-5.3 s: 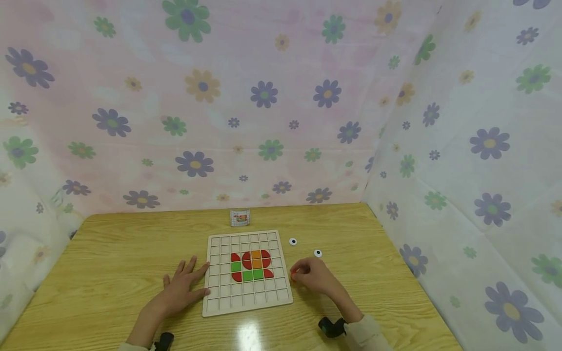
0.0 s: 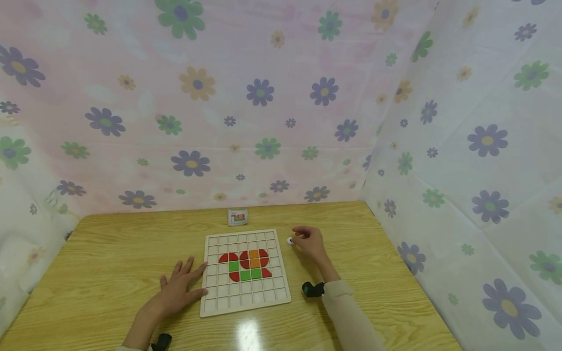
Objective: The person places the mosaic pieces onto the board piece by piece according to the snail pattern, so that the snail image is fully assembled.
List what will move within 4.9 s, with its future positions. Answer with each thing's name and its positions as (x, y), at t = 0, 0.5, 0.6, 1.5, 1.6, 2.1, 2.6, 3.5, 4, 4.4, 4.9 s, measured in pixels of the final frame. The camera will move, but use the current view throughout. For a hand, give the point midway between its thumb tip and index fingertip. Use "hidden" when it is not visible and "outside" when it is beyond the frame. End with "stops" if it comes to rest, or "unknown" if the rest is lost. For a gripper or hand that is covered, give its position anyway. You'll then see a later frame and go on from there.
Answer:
round white eye piece: (291, 241) (291, 240) (290, 239) (288, 241) (288, 241) (284, 235) (271, 238) (244, 244) (229, 243) (226, 247) (224, 248)
right hand: (297, 236) (297, 241) (296, 241) (294, 241) (294, 240) (290, 235) (276, 236) (247, 244) (232, 243) (229, 245) (228, 246)

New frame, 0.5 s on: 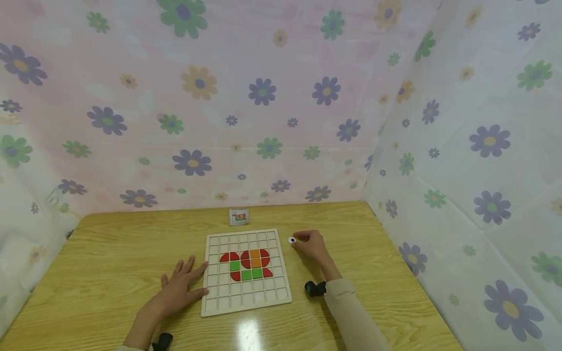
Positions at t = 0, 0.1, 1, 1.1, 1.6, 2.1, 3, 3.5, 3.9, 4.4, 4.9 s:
round white eye piece: (292, 240) (292, 239) (290, 241) (289, 241) (285, 235) (273, 238) (245, 244) (230, 243) (227, 246) stops
right hand: (298, 240) (297, 241) (295, 241) (295, 240) (291, 235) (277, 236) (248, 243) (233, 243) (230, 245) stops

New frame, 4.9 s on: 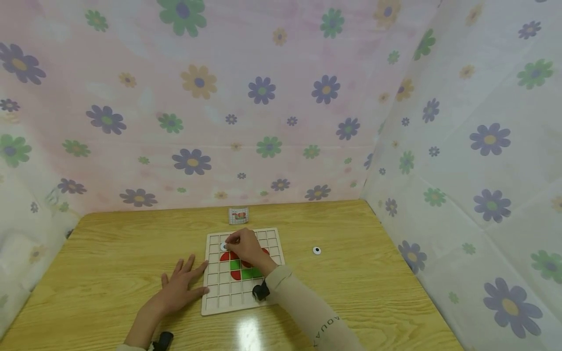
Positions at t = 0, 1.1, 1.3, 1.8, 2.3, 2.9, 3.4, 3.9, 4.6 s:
right hand: (229, 246) (263, 247) (272, 249) (297, 248) (318, 249) (321, 253) stops

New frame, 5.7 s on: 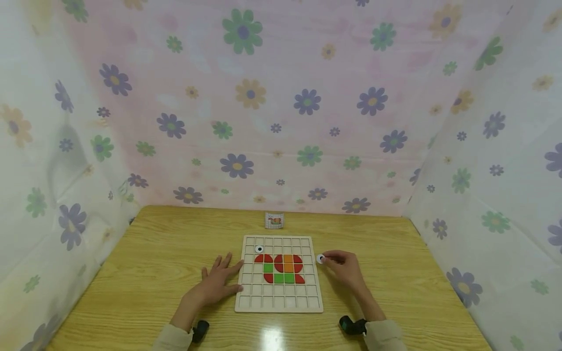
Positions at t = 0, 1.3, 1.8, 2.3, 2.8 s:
round white eye piece: (321, 258) (287, 250) (277, 249) (271, 249) (269, 248)
right hand: (328, 258) (292, 251) (283, 249) (277, 249) (275, 249)

